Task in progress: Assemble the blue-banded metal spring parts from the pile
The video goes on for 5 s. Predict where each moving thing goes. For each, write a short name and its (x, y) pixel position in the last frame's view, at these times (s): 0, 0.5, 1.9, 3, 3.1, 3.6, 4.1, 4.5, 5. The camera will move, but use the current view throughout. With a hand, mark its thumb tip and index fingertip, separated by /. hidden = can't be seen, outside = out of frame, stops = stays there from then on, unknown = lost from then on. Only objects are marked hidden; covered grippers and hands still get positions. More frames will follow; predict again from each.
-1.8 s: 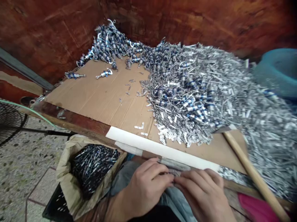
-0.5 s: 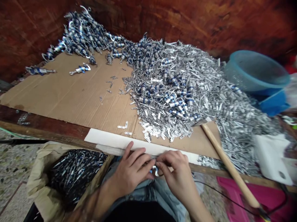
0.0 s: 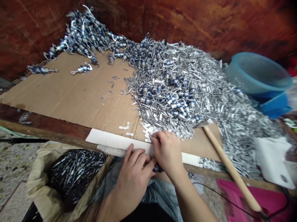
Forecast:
wooden-handled hammer: (229, 165) (229, 165) (229, 165) (229, 165) (229, 165) (229, 165) (225, 186) (205, 208) (237, 181)
left hand: (153, 166)/(158, 160) (153, 166)/(156, 167) (152, 166)/(156, 168) (153, 165)/(155, 169) (153, 166)/(155, 169) (153, 166)/(154, 169) (153, 166)/(155, 168) (154, 166)/(155, 168) (152, 166)/(157, 167)
right hand: (155, 137)/(154, 140) (158, 159)/(156, 163) (165, 162)/(157, 161) (161, 156)/(158, 161) (161, 157)/(159, 162) (181, 145)/(183, 146) (206, 161)/(200, 155) (185, 185)/(175, 164) (214, 146)/(218, 138)

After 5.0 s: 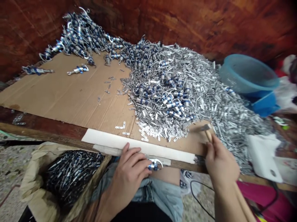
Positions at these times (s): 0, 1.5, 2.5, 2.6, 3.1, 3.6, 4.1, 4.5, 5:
wooden-handled hammer: (228, 176) (223, 163) (223, 163) (223, 163) (223, 163) (223, 163) (223, 163) (223, 163) (226, 164)
blue-banded metal spring part: (149, 165) (149, 174) (148, 168) (148, 168) (148, 166) stops
left hand: (148, 164)/(152, 165) (149, 173)/(153, 174) (147, 164)/(152, 160) (147, 164)/(152, 161) (147, 165)/(150, 166) stops
right hand: (208, 144)/(211, 135) (165, 174)/(159, 172) (148, 137)/(147, 139) (154, 137)/(152, 140) (157, 161)/(156, 166) (155, 158)/(151, 162) (165, 158)/(162, 154) (155, 159)/(153, 160) (202, 133)/(210, 132)

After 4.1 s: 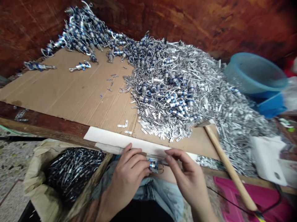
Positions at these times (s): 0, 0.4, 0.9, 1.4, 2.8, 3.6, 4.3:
wooden-handled hammer: (228, 165) (228, 165) (230, 166) (171, 192) hidden (177, 165) (200, 192)
right hand: (168, 158)/(166, 154) (157, 158)/(156, 159) (206, 134)/(214, 133) (189, 165)/(184, 162) unknown

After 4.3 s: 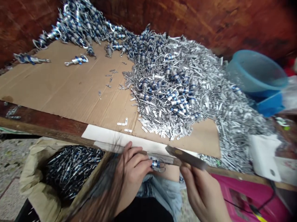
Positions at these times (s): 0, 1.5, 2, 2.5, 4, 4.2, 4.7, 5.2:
wooden-handled hammer: (202, 191) (224, 159) (230, 166) stops
blue-banded metal spring part: (151, 163) (120, 177) hidden hidden hidden hidden hidden hidden
blue-banded metal spring part: hidden hidden (168, 90) (145, 164) (155, 181) (153, 179) (149, 164) (150, 161)
left hand: (152, 163)/(155, 163) (115, 178)/(115, 173) unknown
right hand: (185, 169)/(179, 155) (209, 133)/(212, 126) (164, 88)/(163, 85) (149, 158)/(143, 157) (167, 181)/(163, 177) (165, 176)/(161, 178) (156, 156)/(158, 158) (164, 132)/(164, 134)

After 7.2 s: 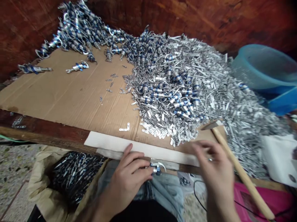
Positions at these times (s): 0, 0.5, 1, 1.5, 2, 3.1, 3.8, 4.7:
wooden-handled hammer: (240, 171) (219, 191) (196, 200) (233, 167) (228, 166) stops
blue-banded metal spring part: (152, 169) (152, 169) (152, 171) (149, 178) (131, 174) (145, 178) (145, 172) (146, 170)
left hand: (152, 173)/(155, 171) (152, 173)/(155, 172) (152, 173)/(154, 172) (148, 179)/(154, 179) (129, 178)/(134, 173) (145, 175)/(150, 179) (150, 173)/(150, 163) (146, 170)/(147, 171)
right hand: (191, 146)/(195, 143) (198, 165)/(192, 156) (181, 183)/(176, 165) (202, 131)/(205, 123) (136, 150)/(137, 152) (162, 176)/(157, 174) (151, 151)/(155, 153) (155, 163)/(149, 166)

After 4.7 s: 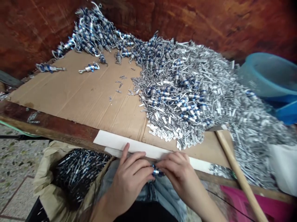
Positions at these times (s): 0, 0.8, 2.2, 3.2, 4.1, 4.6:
wooden-handled hammer: (239, 174) (235, 187) (249, 178) stops
blue-banded metal spring part: (153, 171) (155, 171) (159, 176) (161, 184) (161, 174) (162, 172)
left hand: (154, 171)/(154, 172) (154, 173)/(154, 173) (159, 180)/(168, 179) (164, 180)/(168, 186) (162, 175)/(165, 166) (160, 174)/(163, 172)
right hand: (162, 164)/(156, 168) (213, 156)/(208, 151) (177, 136)/(177, 140) (178, 182)/(172, 180) (172, 136)/(171, 139) (176, 169)/(167, 165)

